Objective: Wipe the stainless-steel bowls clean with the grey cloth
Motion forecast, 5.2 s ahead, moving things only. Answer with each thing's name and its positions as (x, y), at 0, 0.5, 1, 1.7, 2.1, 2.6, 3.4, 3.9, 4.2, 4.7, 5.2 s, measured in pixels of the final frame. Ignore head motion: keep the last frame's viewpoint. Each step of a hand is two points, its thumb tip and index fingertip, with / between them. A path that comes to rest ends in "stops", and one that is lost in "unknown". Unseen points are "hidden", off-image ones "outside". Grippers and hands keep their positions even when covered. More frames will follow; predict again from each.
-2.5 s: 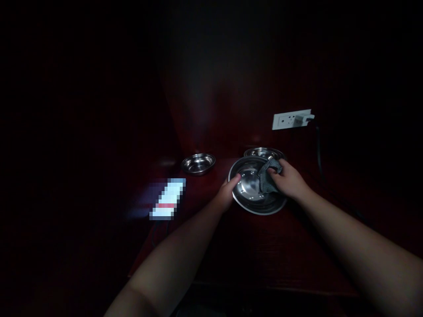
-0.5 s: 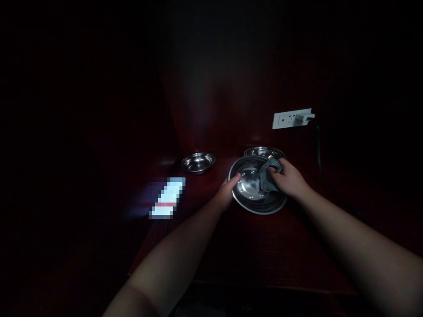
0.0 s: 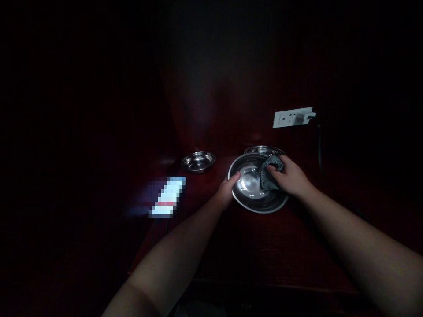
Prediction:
left hand: (239, 172)/(245, 172) (241, 174)/(247, 174) (241, 174)/(246, 172) (240, 173)/(239, 163) (240, 174)/(243, 170) (237, 175)/(241, 165) (238, 173)/(241, 167) (238, 173)/(243, 167) stops

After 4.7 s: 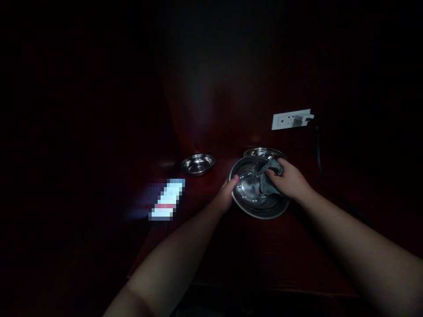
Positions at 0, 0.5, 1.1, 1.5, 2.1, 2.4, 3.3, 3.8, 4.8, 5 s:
left hand: (237, 175)/(244, 170) (238, 175)/(245, 169) (238, 174)/(247, 169) (237, 173)/(246, 169) (238, 174)/(248, 170) (238, 173)/(246, 170) (239, 173)/(250, 173) (236, 172)/(245, 169) (239, 174)/(249, 177) (238, 174)/(248, 176)

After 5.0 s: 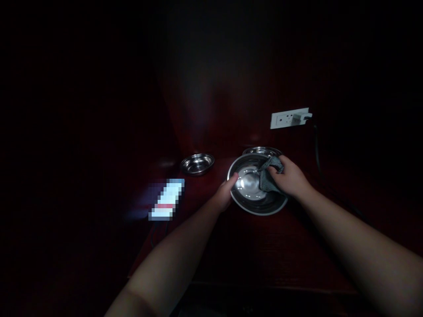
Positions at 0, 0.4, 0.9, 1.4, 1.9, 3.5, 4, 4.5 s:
large stainless-steel bowl: (258, 184) (260, 189) (270, 230) (256, 175) (251, 170) (254, 175) (247, 184) (247, 186)
grey cloth: (270, 173) (270, 176) (264, 202) (270, 172) (266, 170) (261, 172) (263, 172) (266, 170)
left hand: (237, 174)/(247, 176) (237, 174)/(250, 179) (242, 181)/(258, 202) (227, 168)/(248, 175) (251, 185)/(250, 171) (229, 170)/(233, 184) (221, 168)/(228, 173) (219, 168)/(231, 170)
right hand: (269, 169)/(271, 166) (267, 170)/(270, 167) (255, 195)/(257, 192) (273, 163)/(273, 163) (270, 165)/(272, 162) (270, 172)/(258, 156) (269, 168)/(260, 164) unknown

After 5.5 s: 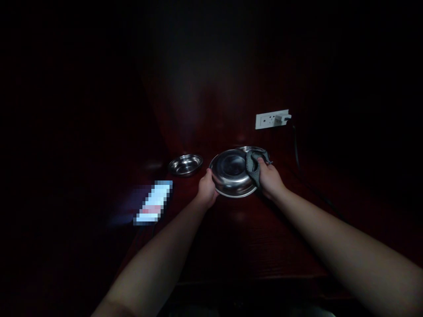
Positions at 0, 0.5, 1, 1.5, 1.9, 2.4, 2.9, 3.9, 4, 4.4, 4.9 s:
large stainless-steel bowl: (235, 173) (234, 175) (235, 182) (238, 175) (234, 176) (233, 176) (232, 181) (234, 189) stops
grey cloth: (255, 166) (253, 169) (251, 172) (255, 166) (251, 168) (251, 170) (249, 175) (247, 177) (248, 177) (249, 174) (241, 175)
left hand: (210, 168)/(218, 169) (206, 168)/(216, 172) (209, 168)/(219, 174) (213, 170)/(221, 171) (211, 168)/(218, 168) (211, 167)/(217, 170) (213, 168)/(217, 173) (217, 170)/(224, 174) stops
right hand: (258, 157)/(251, 163) (256, 157)/(249, 165) (252, 159)/(246, 167) (257, 156)/(249, 163) (254, 157)/(247, 166) (253, 160)/(246, 170) (251, 163)/(244, 172) (248, 165)/(246, 174) unknown

